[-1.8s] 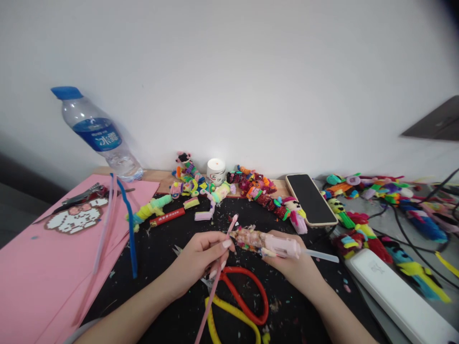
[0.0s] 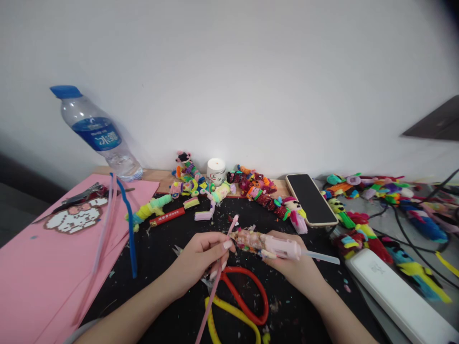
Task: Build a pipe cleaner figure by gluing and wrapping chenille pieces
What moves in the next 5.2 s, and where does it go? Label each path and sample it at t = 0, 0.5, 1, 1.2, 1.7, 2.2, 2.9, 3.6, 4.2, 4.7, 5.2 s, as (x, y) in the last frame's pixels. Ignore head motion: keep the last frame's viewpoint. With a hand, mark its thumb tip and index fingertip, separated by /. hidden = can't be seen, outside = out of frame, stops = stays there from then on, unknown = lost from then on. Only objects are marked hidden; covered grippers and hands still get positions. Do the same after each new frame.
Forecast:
pink hot glue gun: (271, 245) (276, 238) (278, 239) (281, 233) (258, 229) stops
long pink pipe cleaner with coiled tip: (217, 278) (217, 278) (216, 279) (214, 277) (207, 282) (214, 295) (212, 299) (210, 299) (207, 299) (205, 301) (203, 301)
left hand: (232, 242)/(232, 254) (233, 242)/(233, 255) (232, 241)/(234, 253) (231, 239)/(233, 249) (230, 241)/(232, 254) (245, 277)/(243, 295) (246, 283)/(244, 303) (245, 278)/(243, 297) (245, 274)/(245, 290) (246, 277)/(244, 296) (244, 278)/(243, 297)
right hand: (260, 254)/(270, 257) (262, 246)/(267, 251) (262, 245)/(265, 246) (266, 238)/(266, 232) (271, 240)/(266, 214) (270, 243)/(262, 251) (261, 251)/(261, 268) (261, 253)/(260, 266) (264, 249)/(260, 261) (261, 255)/(262, 272) (257, 256)/(259, 270)

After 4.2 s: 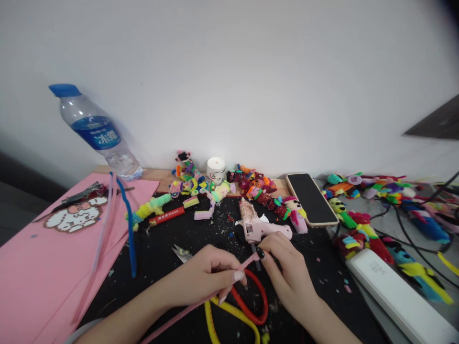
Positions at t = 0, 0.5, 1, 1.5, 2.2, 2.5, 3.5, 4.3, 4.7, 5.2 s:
long pink pipe cleaner with coiled tip: (207, 298) (204, 300) (202, 301) (204, 301) (202, 301) (202, 301) (201, 301) (202, 302) (201, 303) (206, 308)
left hand: (244, 274)/(245, 290) (246, 276)/(243, 296) (244, 277)/(242, 296) (245, 278)/(244, 297) (248, 281)/(232, 305) (246, 282)/(233, 305) (246, 280)/(238, 302) (245, 280)/(235, 304) (245, 275)/(229, 301) (242, 270)/(236, 292)
right hand: (264, 248)/(259, 260) (261, 255)/(262, 271) (257, 256)/(258, 270) (263, 252)/(259, 274) (256, 260)/(253, 280) (253, 262)/(255, 277) (260, 266)/(256, 272) (248, 264)/(247, 272) (248, 265)/(245, 270) (248, 257)/(250, 271)

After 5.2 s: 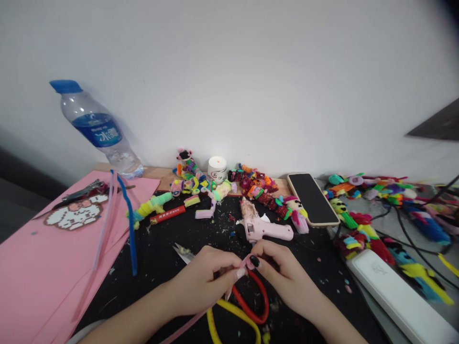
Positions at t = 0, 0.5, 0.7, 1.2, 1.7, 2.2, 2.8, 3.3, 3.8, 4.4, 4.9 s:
left hand: (244, 270)/(237, 291) (241, 269)/(230, 288) (239, 267)/(230, 287) (238, 271)/(240, 279) (238, 273)/(240, 280) (237, 274)/(236, 283) (235, 262)/(244, 262) (235, 261)/(244, 262) (238, 267)/(244, 272) (239, 272)/(240, 282) (238, 269)/(244, 270)
right hand: (250, 257)/(252, 270) (250, 258)/(253, 273) (250, 258)/(255, 274) (250, 258)/(257, 276) (250, 260)/(261, 279) (249, 261)/(261, 279) (244, 270)/(255, 274) (248, 265)/(251, 261) (252, 267)/(245, 264) (250, 268)/(245, 267) (252, 264)/(248, 264)

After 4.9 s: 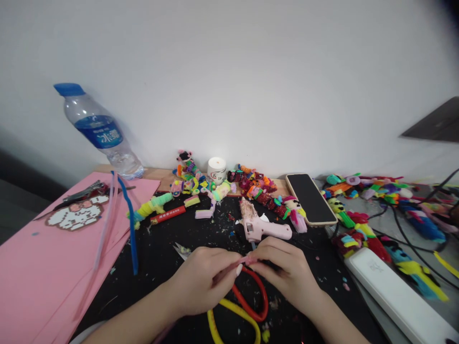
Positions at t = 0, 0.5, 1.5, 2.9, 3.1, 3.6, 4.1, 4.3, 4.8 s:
long pink pipe cleaner with coiled tip: (201, 300) (204, 272) (212, 304) (208, 298) (209, 288) (208, 283) stops
small folded lilac pipe cleaner piece: (205, 213) (208, 213) (238, 261) (230, 222) stops
left hand: (237, 267)/(244, 269) (204, 223)/(213, 212) (242, 270)/(239, 259) (241, 264)/(239, 278) (237, 253)/(232, 270) (232, 240)/(229, 252) stops
right hand: (252, 262)/(248, 262) (254, 260)/(250, 259) (251, 265)/(244, 262) (256, 253)/(251, 250) (260, 249)/(259, 227) (269, 237)/(272, 248) (276, 228)/(268, 242) (267, 235)/(276, 251) (278, 229)/(276, 259)

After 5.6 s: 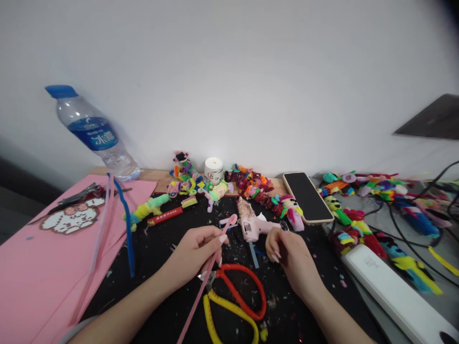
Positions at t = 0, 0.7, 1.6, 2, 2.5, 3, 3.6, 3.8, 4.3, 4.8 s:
long pink pipe cleaner with coiled tip: (204, 282) (204, 282) (205, 282) (204, 282) (204, 281) (205, 281) (204, 281) (205, 281) (205, 281) (213, 276)
left hand: (228, 237)/(225, 248) (228, 237)/(226, 248) (228, 236)/(225, 248) (228, 236)/(225, 248) (227, 236)/(224, 248) (228, 236)/(225, 248) (228, 236)/(225, 248) (228, 237)/(225, 249) (228, 236)/(225, 248) (230, 237)/(228, 232)
right hand: (279, 226)/(281, 256) (271, 228)/(278, 252) (267, 232)/(277, 238) (271, 227)/(279, 232) (277, 225)/(283, 241) (286, 222)/(289, 249) (272, 228)/(283, 243) (268, 230)/(283, 241) (271, 226)/(276, 237) (262, 241)/(249, 230)

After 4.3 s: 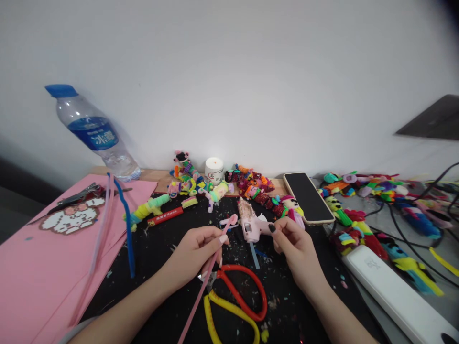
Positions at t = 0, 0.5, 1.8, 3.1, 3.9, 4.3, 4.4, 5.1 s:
pink hot glue gun: (254, 226) (254, 226) (254, 226) (260, 229) (269, 231) stops
long pink pipe cleaner with coiled tip: (205, 282) (213, 277) (215, 284) (203, 287) (205, 280) (205, 280) (205, 280) hidden
left hand: (229, 236)/(225, 248) (230, 238)/(228, 232) (230, 250)/(235, 255) (229, 241)/(229, 248) (229, 238)/(220, 233) stops
right hand: (272, 227)/(277, 238) (263, 242)/(250, 230) (247, 270)/(232, 245) (268, 237)/(264, 218) (263, 240)/(259, 233) stops

